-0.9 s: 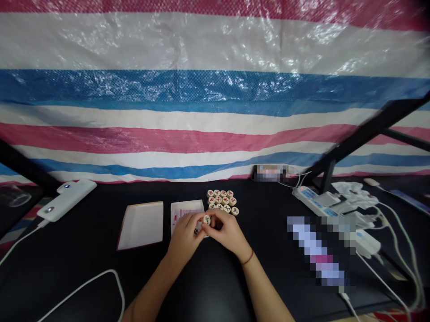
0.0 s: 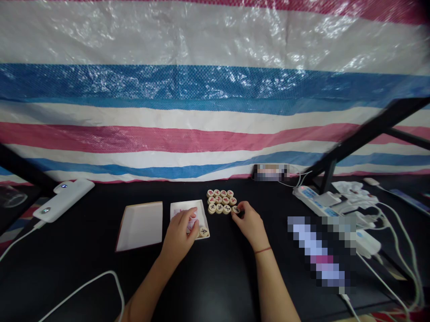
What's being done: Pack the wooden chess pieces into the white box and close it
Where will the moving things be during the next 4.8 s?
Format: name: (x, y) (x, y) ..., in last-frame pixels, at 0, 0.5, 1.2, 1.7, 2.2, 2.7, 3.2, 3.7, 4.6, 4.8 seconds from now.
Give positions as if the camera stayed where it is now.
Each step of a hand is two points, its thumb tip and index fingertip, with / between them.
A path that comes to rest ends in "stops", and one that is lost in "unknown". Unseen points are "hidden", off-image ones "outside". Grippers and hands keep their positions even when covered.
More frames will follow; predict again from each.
round wooden chess piece: hidden hidden (177, 237) (179, 238) (195, 225) (217, 220) (213, 219) (213, 219) hidden hidden
round wooden chess piece: hidden hidden hidden hidden hidden (173, 211) (193, 220) (216, 221) stops
left hand: (194, 221)/(198, 210) (194, 221)/(197, 211) (177, 223)/(179, 227) (178, 239)/(180, 239) (193, 226)/(194, 222) (178, 213)/(174, 207) (189, 225)/(195, 217) (195, 229)/(200, 219) (187, 224)/(193, 222) (187, 225)/(193, 223)
right hand: (234, 212)/(237, 211) (233, 212)/(236, 210) (200, 216)/(202, 226) (202, 214)/(203, 226) (193, 231)/(189, 222) (217, 224)/(214, 217) (204, 227)/(205, 216) (213, 222)/(209, 212) (213, 224)/(216, 221) (213, 224)/(215, 220)

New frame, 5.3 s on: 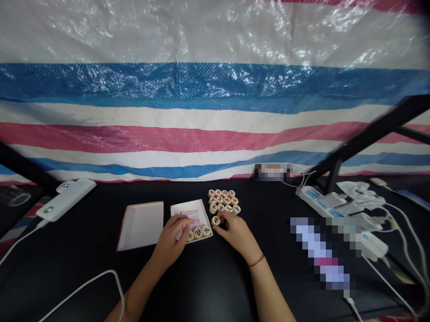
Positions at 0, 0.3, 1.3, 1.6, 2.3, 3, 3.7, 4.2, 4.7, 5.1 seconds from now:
round wooden chess piece: (190, 235) (190, 235) (190, 235) (186, 235) (195, 230) (223, 221) (223, 221) hidden hidden hidden
round wooden chess piece: hidden hidden hidden hidden hidden (184, 218) (226, 218) stops
left hand: (188, 226)/(195, 224) (188, 226)/(194, 224) (188, 239)/(191, 231) (189, 238)/(189, 234) (194, 231)/(195, 227) (188, 223)/(186, 214) (200, 235)/(200, 221) (196, 233)/(198, 220) (200, 240)/(200, 223) (196, 238)/(200, 231)
right hand: (217, 225)/(216, 221) (216, 224)/(218, 224) (202, 240)/(202, 223) (202, 240)/(201, 224) (197, 235)/(194, 229) (226, 223)/(224, 221) (225, 221)/(222, 215) (225, 225)/(224, 220) (218, 228)/(217, 220) (206, 240)/(200, 225)

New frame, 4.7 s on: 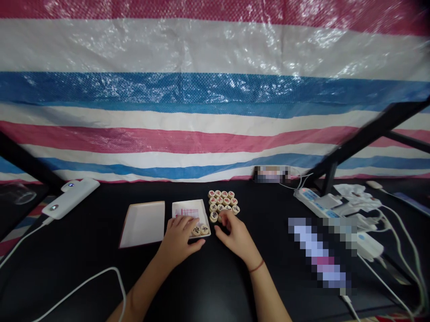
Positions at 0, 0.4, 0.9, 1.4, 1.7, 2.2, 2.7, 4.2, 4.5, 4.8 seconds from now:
round wooden chess piece: (196, 230) (195, 231) (200, 227) (232, 221) (230, 222) hidden hidden hidden hidden hidden
round wooden chess piece: hidden hidden hidden (189, 219) (196, 225) (229, 219) (230, 222) (229, 218) stops
left hand: (200, 238)/(200, 222) (197, 236)/(200, 230) (200, 229)/(203, 221) (193, 223)/(192, 214) (198, 228)/(199, 220) (208, 240)/(208, 223) (204, 237)/(207, 222) (204, 232)/(211, 231) (204, 229)/(209, 225) (208, 235)/(212, 225)
right hand: (218, 227)/(217, 219) (206, 238)/(200, 224) (203, 235)/(198, 226) (233, 224)/(230, 218) (228, 221)/(229, 218) (227, 220)/(224, 215) (231, 226)/(230, 217) (206, 238)/(201, 225) (206, 234)/(203, 225) (207, 235)/(204, 227)

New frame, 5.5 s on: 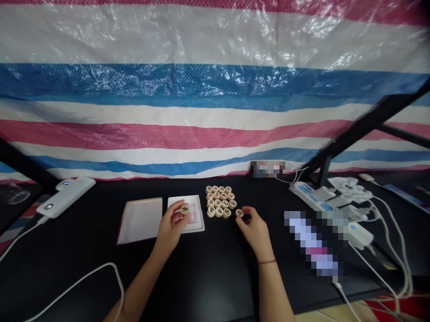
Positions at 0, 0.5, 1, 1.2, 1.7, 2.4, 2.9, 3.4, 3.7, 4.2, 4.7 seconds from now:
white box: (185, 215) (185, 215) (185, 215) (185, 215) (185, 211) (182, 213) (189, 210) (188, 210) (187, 208) (188, 202) (188, 202)
box lid with red edge: (141, 220) (141, 220) (141, 220) (141, 220) (141, 220) (141, 220) (141, 220) (148, 218) (148, 219) (152, 211) (152, 211)
folded red-printed chessboard sheet: (190, 214) (190, 214) (190, 214) (190, 214) (190, 214) (177, 212) (185, 212) (231, 235) (227, 229) (231, 231) (231, 231)
round wooden chess piece: (184, 209) (206, 227) (240, 213) (237, 213) stops
left hand: (189, 214)/(185, 203) (203, 229)/(208, 221) (197, 231)/(199, 223) (195, 231)/(199, 228) (197, 229)/(198, 230) (176, 230)/(176, 219) (177, 228)/(176, 222) (175, 231)/(172, 227) (179, 227)/(171, 229) (181, 219)/(175, 213) (183, 235)/(184, 242)
right hand: (239, 214)/(240, 209) (202, 232)/(204, 224) (238, 215)/(241, 208) (235, 216)/(236, 212) (233, 213)/(236, 207) (181, 209)/(183, 206) (192, 204)/(186, 201) (235, 230)/(233, 223) (226, 237)/(221, 229) (194, 229)/(192, 231) (188, 235)/(188, 236)

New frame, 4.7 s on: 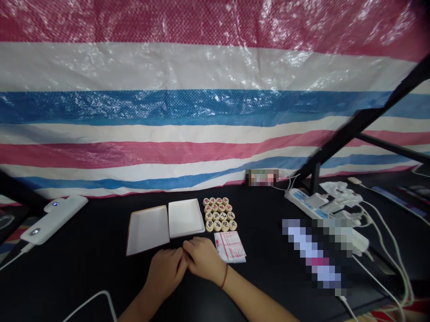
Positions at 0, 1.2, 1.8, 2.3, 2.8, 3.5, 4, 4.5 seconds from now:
right hand: (186, 254)/(186, 255) (187, 253)/(188, 253) (187, 253)/(188, 253) (187, 254)/(188, 253) (187, 253)/(188, 253) (187, 253)/(188, 253) (187, 254)/(188, 252) (209, 252)/(208, 257)

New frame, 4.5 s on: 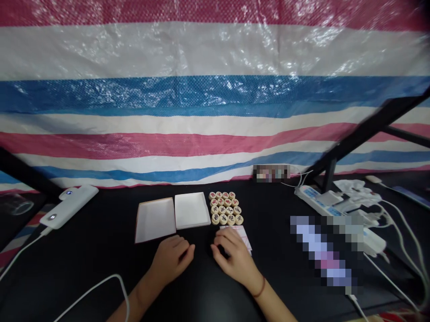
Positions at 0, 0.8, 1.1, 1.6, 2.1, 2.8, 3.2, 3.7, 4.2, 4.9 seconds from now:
white box: (192, 210) (191, 223) (190, 223) (192, 231) stops
folded red-printed chessboard sheet: (238, 237) (215, 227) (192, 220) (192, 225) (192, 225) (195, 227) (188, 231) (188, 231) (189, 228) (193, 230)
round wooden chess piece: (212, 195) (212, 195) (212, 195) (212, 195) (210, 194) (191, 211) (180, 215) stops
left hand: (191, 243)/(186, 258) (180, 217)/(182, 209) (173, 221)/(177, 210) (173, 225)/(178, 219) (177, 224)/(176, 211) (199, 240)/(198, 233) (170, 219)/(175, 207) (178, 220)/(181, 206) (180, 218)/(185, 211) (179, 220)/(185, 214)
right hand: (215, 243)/(213, 248) (223, 240)/(214, 234) (183, 238)/(185, 229) (201, 210)/(201, 206) (207, 196)/(210, 194) (191, 212)/(187, 206) (184, 220)/(176, 213) (189, 219)/(178, 215) (188, 234)/(186, 230) (199, 221)/(195, 216)

